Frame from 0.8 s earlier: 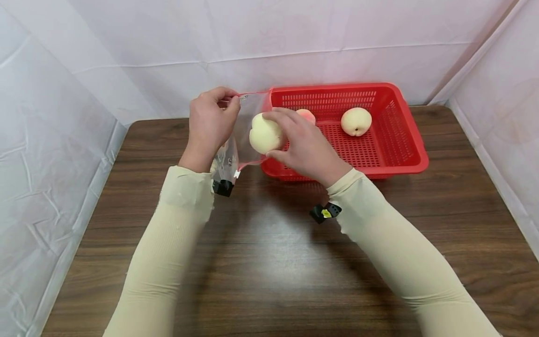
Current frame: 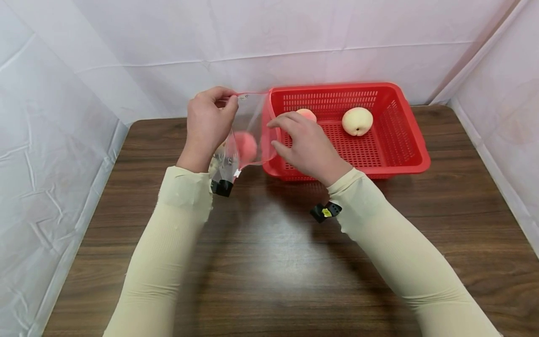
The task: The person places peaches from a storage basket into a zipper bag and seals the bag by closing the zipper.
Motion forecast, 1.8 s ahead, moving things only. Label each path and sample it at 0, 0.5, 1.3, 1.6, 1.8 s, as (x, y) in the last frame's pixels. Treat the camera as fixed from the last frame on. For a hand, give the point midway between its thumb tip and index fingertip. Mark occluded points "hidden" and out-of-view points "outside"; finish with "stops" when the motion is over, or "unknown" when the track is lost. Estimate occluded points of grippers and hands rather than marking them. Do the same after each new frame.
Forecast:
right hand: (265, 137) (272, 134) (283, 118) (286, 111) (286, 109)

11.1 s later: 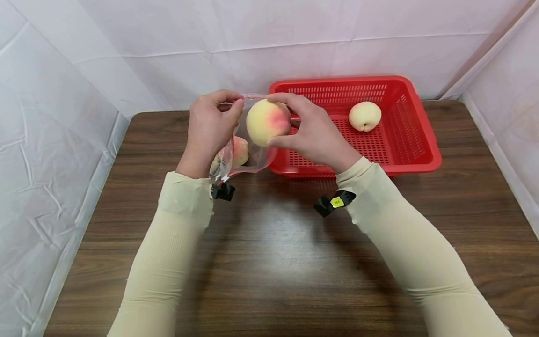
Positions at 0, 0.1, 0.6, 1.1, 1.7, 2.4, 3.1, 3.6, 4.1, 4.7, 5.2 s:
clear zipper bag with red seal: hidden (242, 142) (243, 142) (242, 141) (246, 139) (245, 138) (223, 126) (217, 127) (219, 130) (234, 133) (243, 133)
pale yellow peach with pink side: (237, 151) (237, 151) (237, 151) (237, 151) (237, 151) hidden hidden hidden (210, 134) hidden hidden
yellow peach with red tip: hidden (268, 122) (270, 123) (259, 125) (251, 145) (251, 145) (236, 145) (233, 141) (237, 142) (249, 149) (249, 149)

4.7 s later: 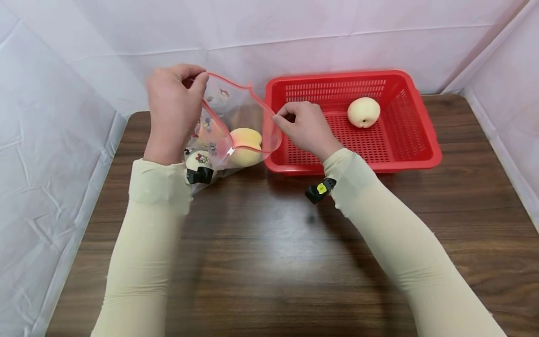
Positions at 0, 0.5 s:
left hand: (205, 77) (220, 84)

